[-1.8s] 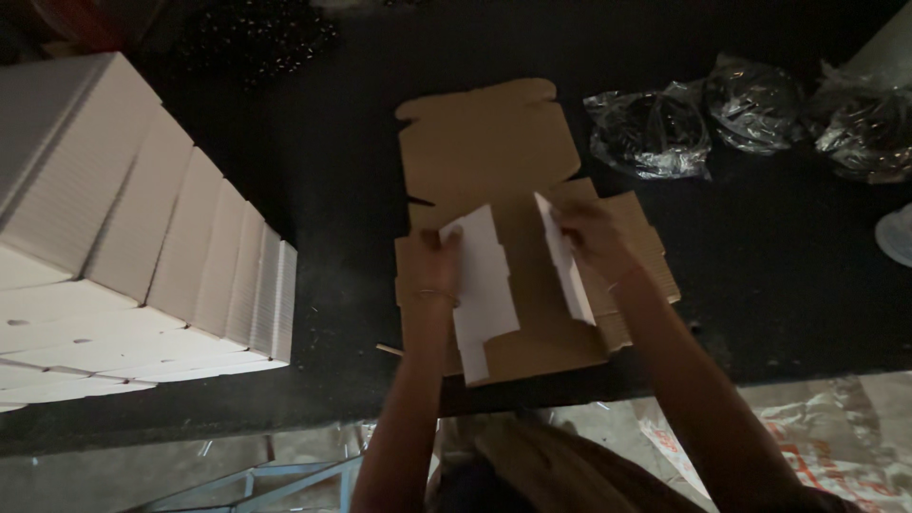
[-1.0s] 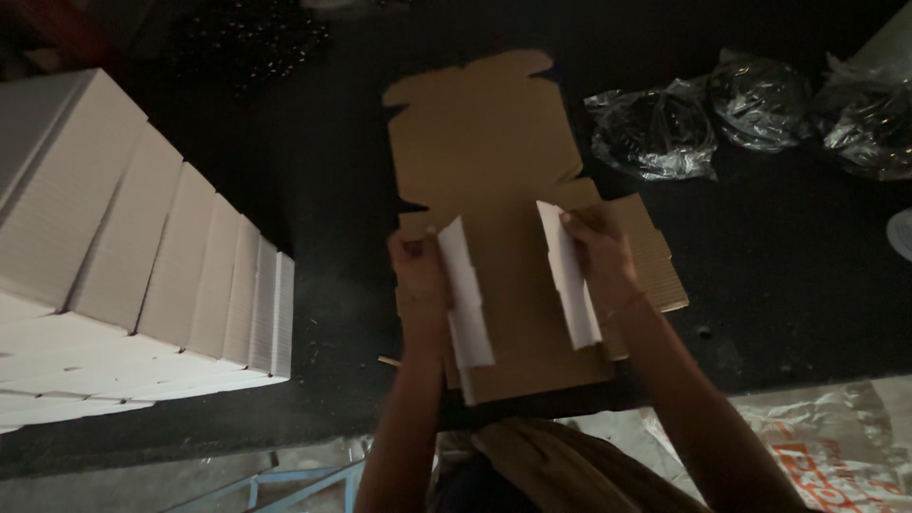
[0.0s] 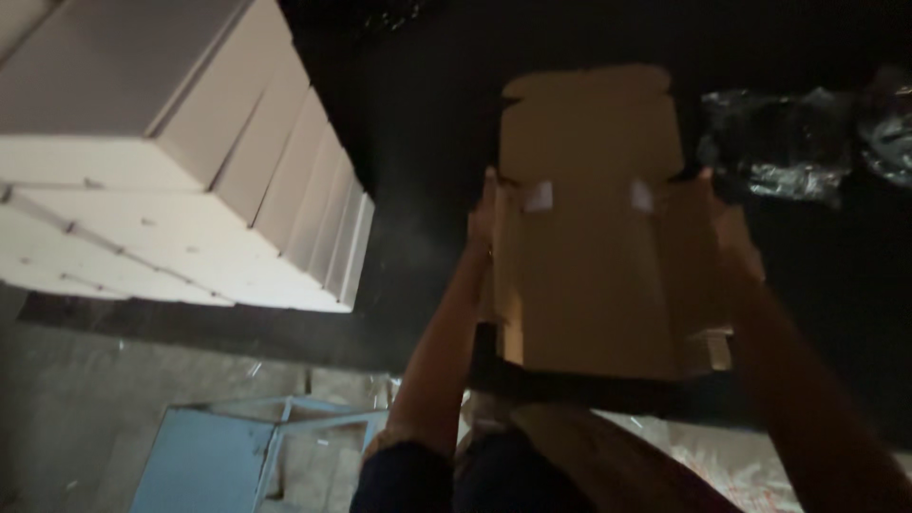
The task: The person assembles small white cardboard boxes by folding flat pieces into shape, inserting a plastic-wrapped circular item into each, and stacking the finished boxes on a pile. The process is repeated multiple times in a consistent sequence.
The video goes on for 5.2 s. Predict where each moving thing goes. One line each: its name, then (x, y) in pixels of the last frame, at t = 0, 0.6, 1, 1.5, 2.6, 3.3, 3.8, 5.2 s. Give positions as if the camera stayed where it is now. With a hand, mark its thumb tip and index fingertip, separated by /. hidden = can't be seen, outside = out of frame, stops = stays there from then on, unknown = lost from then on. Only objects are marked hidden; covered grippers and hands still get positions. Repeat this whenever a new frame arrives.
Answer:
white cardboard box with brown interior: (587, 271) (593, 261) (589, 264) (584, 260) (592, 264) (599, 268) (611, 271) (591, 259)
left hand: (504, 176)/(507, 170) (563, 429)/(549, 379) (567, 381)/(558, 354) (735, 350)/(712, 269) (428, 265)/(438, 272) (522, 222)/(516, 191) (561, 224)/(532, 194) (502, 250)/(492, 219)
right hand: (699, 169)/(698, 172) (644, 410)/(663, 362) (608, 418)/(615, 361) (605, 415)/(612, 373) (623, 344)/(611, 331) (618, 345)/(608, 337) (586, 349)/(563, 325) (563, 322)/(560, 287)

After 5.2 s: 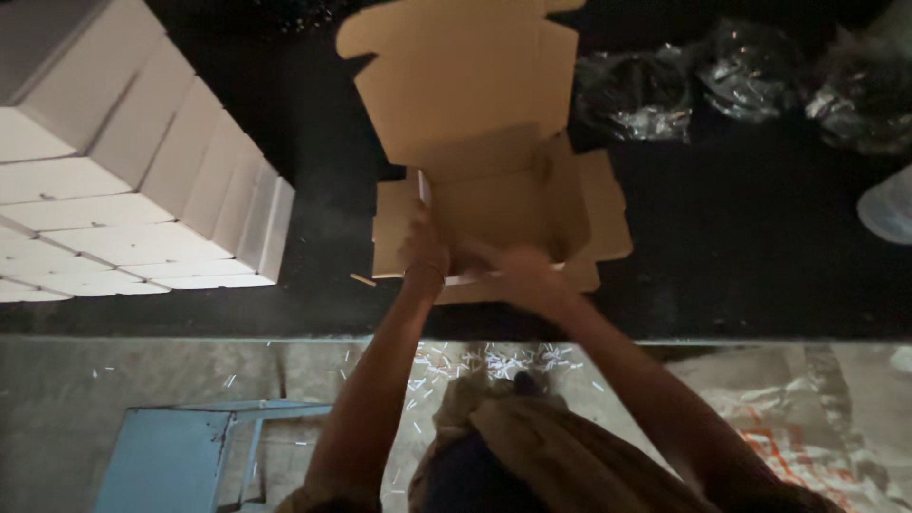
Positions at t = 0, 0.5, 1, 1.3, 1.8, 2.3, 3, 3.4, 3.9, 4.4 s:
white cardboard box with brown interior: (492, 217) (496, 219) (499, 227) (496, 229) (498, 229) (500, 246) (487, 235) (489, 212) (489, 212) (503, 217)
plastic-wrapped black circular item: (634, 93) (634, 93) (634, 93) (634, 93) (634, 93) (634, 93) (636, 93) (678, 118) (486, 227) (508, 222)
left hand: (426, 223)/(415, 197) (585, 255)/(562, 156) (575, 269)/(578, 180) (578, 270)/(577, 186) (512, 203)/(505, 177) (570, 198)/(585, 201) (544, 206)/(573, 194) (404, 230)/(402, 207) (391, 150)/(348, 123) (426, 104)/(409, 101)
right hand: (477, 278)/(475, 248) (617, 191)/(599, 193) (600, 203)/(583, 209) (592, 215)/(583, 211) (536, 239)/(558, 208) (568, 228)/(575, 204) (646, 159)/(660, 117) (677, 165)/(689, 140) (511, 274)/(504, 229) (577, 75)/(612, 65)

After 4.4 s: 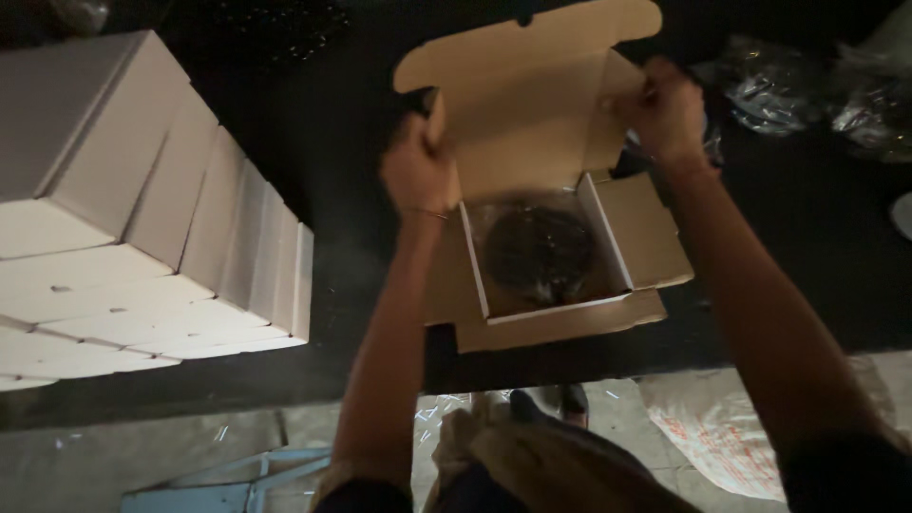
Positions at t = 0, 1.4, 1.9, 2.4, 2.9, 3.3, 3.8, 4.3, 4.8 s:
white cardboard box with brown interior: (542, 249) (543, 235) (543, 215) (544, 216) (549, 216) (545, 221) (539, 220) (546, 220) (562, 215)
left hand: (447, 137)/(428, 134) (453, 258)/(419, 206) (446, 198)/(441, 185) (453, 155)/(447, 173) (457, 158)/(449, 175) (456, 187)/(450, 179) (445, 242)/(451, 231) (519, 185)/(504, 161) (540, 238)/(523, 192)
right hand: (604, 102)/(639, 92) (635, 231)/(620, 206) (649, 183)/(639, 160) (639, 151)/(639, 149) (652, 157)/(642, 145) (634, 197)/(639, 176) (636, 221)/(630, 209) (559, 172)/(562, 157) (600, 154)/(596, 134)

